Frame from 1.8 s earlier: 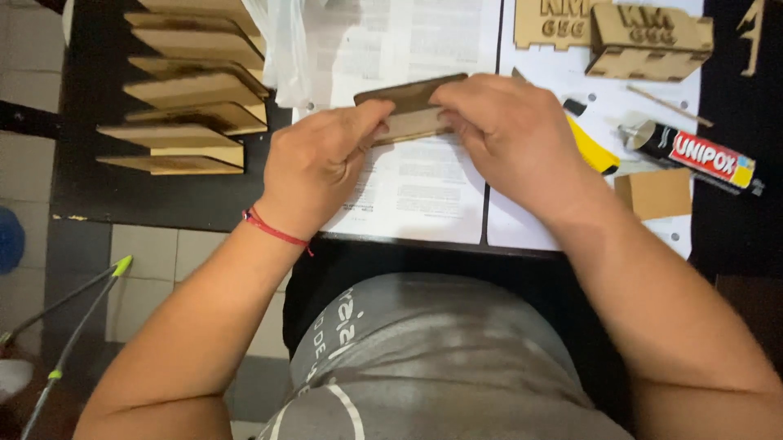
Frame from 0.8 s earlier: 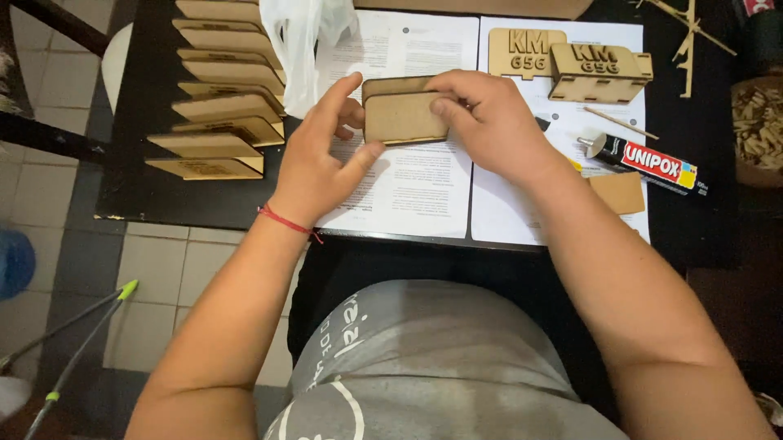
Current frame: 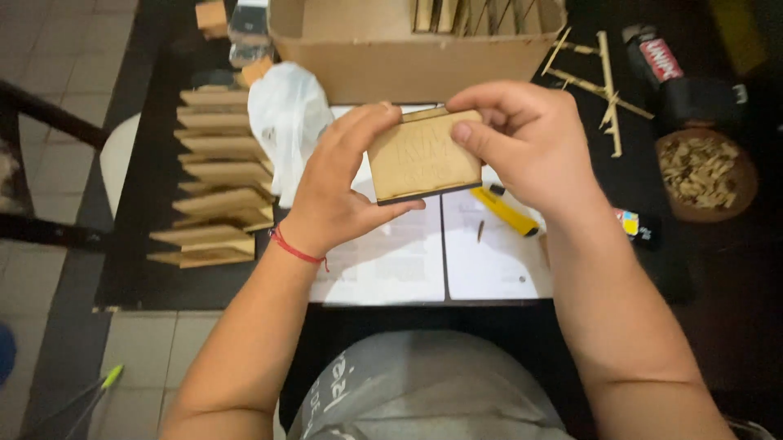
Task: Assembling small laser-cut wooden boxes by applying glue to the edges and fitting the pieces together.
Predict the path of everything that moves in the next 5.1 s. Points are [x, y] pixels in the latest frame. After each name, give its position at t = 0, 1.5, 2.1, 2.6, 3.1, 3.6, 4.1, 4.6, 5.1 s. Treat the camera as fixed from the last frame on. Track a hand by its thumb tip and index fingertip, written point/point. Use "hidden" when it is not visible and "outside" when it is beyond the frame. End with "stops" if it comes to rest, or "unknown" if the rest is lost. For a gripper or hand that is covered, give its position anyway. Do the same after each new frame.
wooden holder engraved with 10 and a QR code: [423, 155] [448, 174] [444, 174] [448, 179] [439, 193] [438, 193] [440, 185] [424, 185] [440, 192]
left hand: [423, 208]/[394, 116] [447, 218]/[429, 140] [444, 216]/[422, 138] [447, 219]/[422, 142] [443, 238]/[418, 149] [440, 234]/[412, 151] [435, 205]/[416, 147] [433, 231]/[408, 137] [447, 210]/[437, 139]
right hand: [454, 127]/[453, 110] [454, 214]/[471, 136] [453, 211]/[466, 134] [451, 227]/[470, 140] [452, 229]/[466, 147] [453, 233]/[468, 148] [458, 220]/[471, 141] [443, 223]/[464, 106] [453, 207]/[447, 144]

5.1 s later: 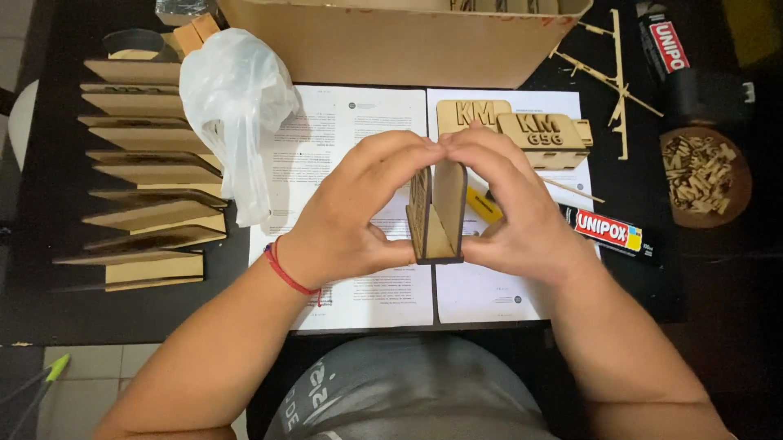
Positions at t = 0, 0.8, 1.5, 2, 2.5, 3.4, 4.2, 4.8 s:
wooden holder engraved with 10 and a QR code: [437, 214] [441, 227] [438, 231] [428, 230] [417, 214] [427, 224] [400, 216] [422, 218]
thin wooden offcut frame: [617, 86] [617, 86] [617, 86] [617, 86] [606, 70] [604, 70] outside [732, 342]
left hand: [444, 236]/[438, 152] [461, 244]/[440, 174] [452, 229]/[433, 174] [442, 264]/[419, 180] [397, 220]/[404, 166] [442, 261]/[424, 165] [376, 217]/[384, 161] [439, 261]/[414, 163]
right hand: [448, 225]/[447, 153] [429, 234]/[446, 168] [448, 232]/[439, 169] [430, 258]/[462, 137] [614, 93]/[623, 46] [620, 101]/[622, 77] outside [714, 364]/[706, 367]

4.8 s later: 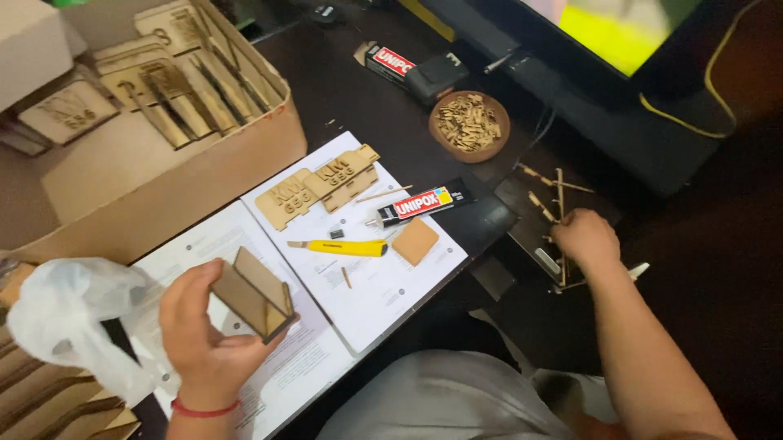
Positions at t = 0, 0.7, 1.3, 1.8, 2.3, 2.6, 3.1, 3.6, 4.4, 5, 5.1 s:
wooden holder engraved with 10 and a QR code: [254, 297] [259, 305] [272, 314] [279, 315] [272, 316] [284, 319] [293, 329] [286, 343] [288, 325] [262, 312] [258, 314]
left hand: [295, 315]/[215, 268] [265, 309]/[221, 282] [293, 328]/[233, 270] [296, 330]/[248, 277] [282, 332]/[226, 278] [291, 339]/[257, 274] [301, 355]/[266, 283] [326, 340]/[275, 292] [312, 326]/[265, 279] [297, 314]/[235, 266] [288, 312]/[230, 266]
right hand: [560, 232]/[562, 236] [445, 237]/[436, 198] [291, 358]/[249, 280] [304, 352]/[260, 269] [306, 349]/[250, 281] [316, 367]/[251, 287] [315, 368]/[267, 282] [278, 401]/[240, 331] [323, 283]/[273, 173] [346, 40]/[341, 30] [311, 37]/[306, 16]

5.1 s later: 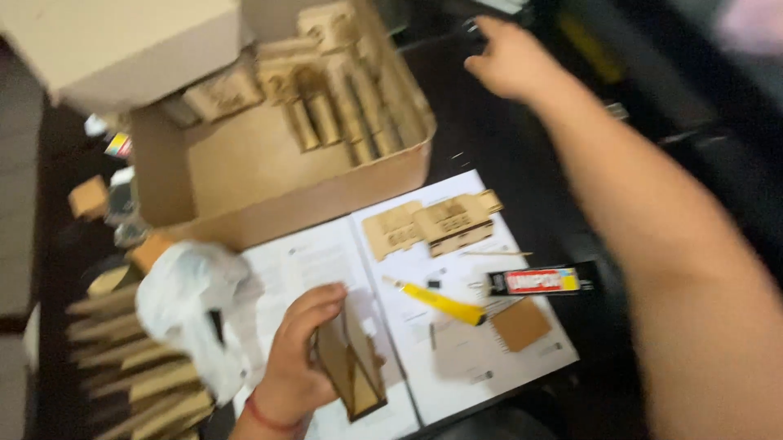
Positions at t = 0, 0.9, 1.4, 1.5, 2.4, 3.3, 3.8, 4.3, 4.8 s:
wooden holder engraved with 10 and a QR code: [350, 363] [353, 382] [356, 399] [357, 400] [328, 334] [319, 329] [321, 336] [318, 346] [313, 347]
short wooden stick: [432, 335] [432, 335] [432, 335] [432, 335] hidden [411, 322] [360, 285] [354, 304] [353, 352]
left hand: [376, 365]/[337, 307] [380, 384]/[348, 323] [372, 386]/[346, 348] [372, 385]/[346, 349] [363, 415]/[283, 276] [363, 419]/[300, 279] [362, 422]/[270, 275] [353, 425]/[275, 279] [354, 423]/[268, 282]
right hand: [471, 63]/[472, 38] [356, 416]/[325, 358] [388, 401]/[331, 369] [388, 402]/[333, 370] [374, 318]/[312, 356] [429, 326]/[421, 314] [374, 281]/[360, 278] [365, 301]/[358, 301] [366, 349]/[359, 353]

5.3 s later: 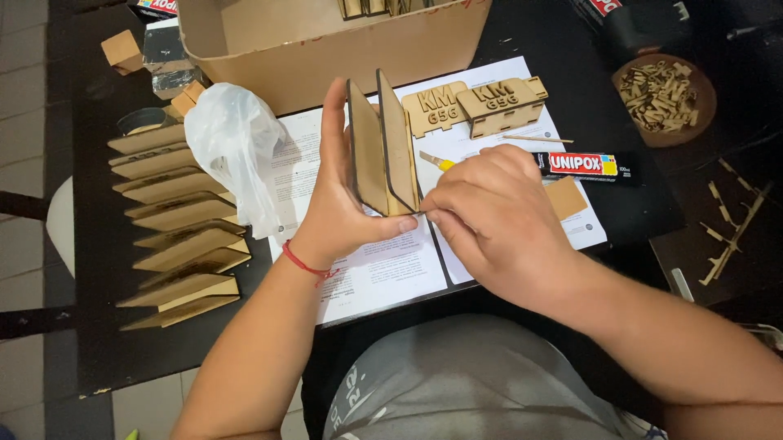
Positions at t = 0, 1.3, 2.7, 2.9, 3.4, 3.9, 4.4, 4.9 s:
wooden holder engraved with 10 and a QR code: [383, 149] [435, 178] [423, 158] [416, 146] [372, 110] [382, 128] [391, 134] [401, 136]
short wooden stick: [420, 213] [426, 121] [417, 218] [477, 195] [623, 117] [717, 107] [567, 102] [543, 118]
left hand: [417, 221]/[342, 81] [430, 238]/[342, 98] [426, 221]/[339, 100] [422, 210]/[320, 93] [379, 167]/[258, 80] [378, 188]/[282, 86] [386, 189]/[298, 83] [394, 192]/[307, 82]
right hand: [438, 205]/[429, 212] [443, 121]/[435, 120] [423, 206]/[421, 217] [489, 194]/[486, 192] [643, 116]/[626, 116] [735, 100]/[727, 126] [587, 92]/[567, 97] [579, 105]/[545, 109]

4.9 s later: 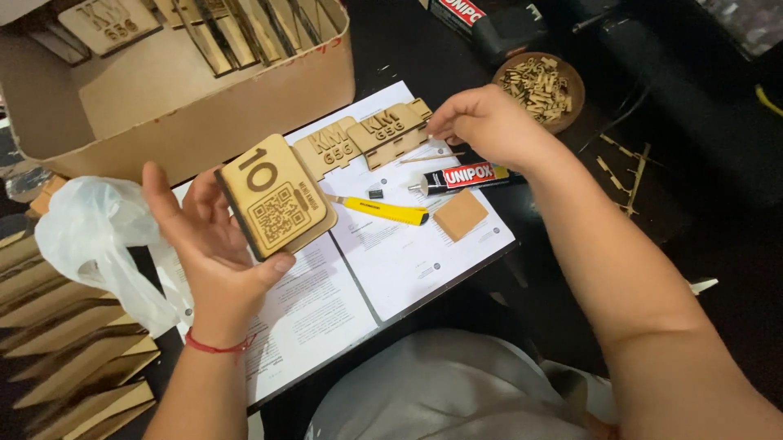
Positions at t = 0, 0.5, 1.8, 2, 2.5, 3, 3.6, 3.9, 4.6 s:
wooden holder engraved with 10 and a QR code: [276, 198] [274, 205] [238, 200] [256, 206] [259, 226] [273, 235] [274, 239] [270, 238] [278, 253]
short wooden stick: [431, 137] [409, 165] stops
left hand: [282, 258]/[155, 168] [286, 270]/[150, 172] [216, 267]/[185, 171] [264, 277]/[198, 172] [292, 271]/[224, 186] [311, 271]/[241, 198] [313, 262]/[244, 200] [306, 275]/[239, 198] [304, 244]/[252, 188]
right hand: [456, 122]/[428, 131] [431, 107]/[417, 126] [346, 236]/[325, 200] [289, 234]/[260, 143] [277, 253]/[239, 175] [287, 260]/[252, 189] [282, 272]/[251, 192] [297, 257]/[245, 188] [302, 295]/[263, 221]

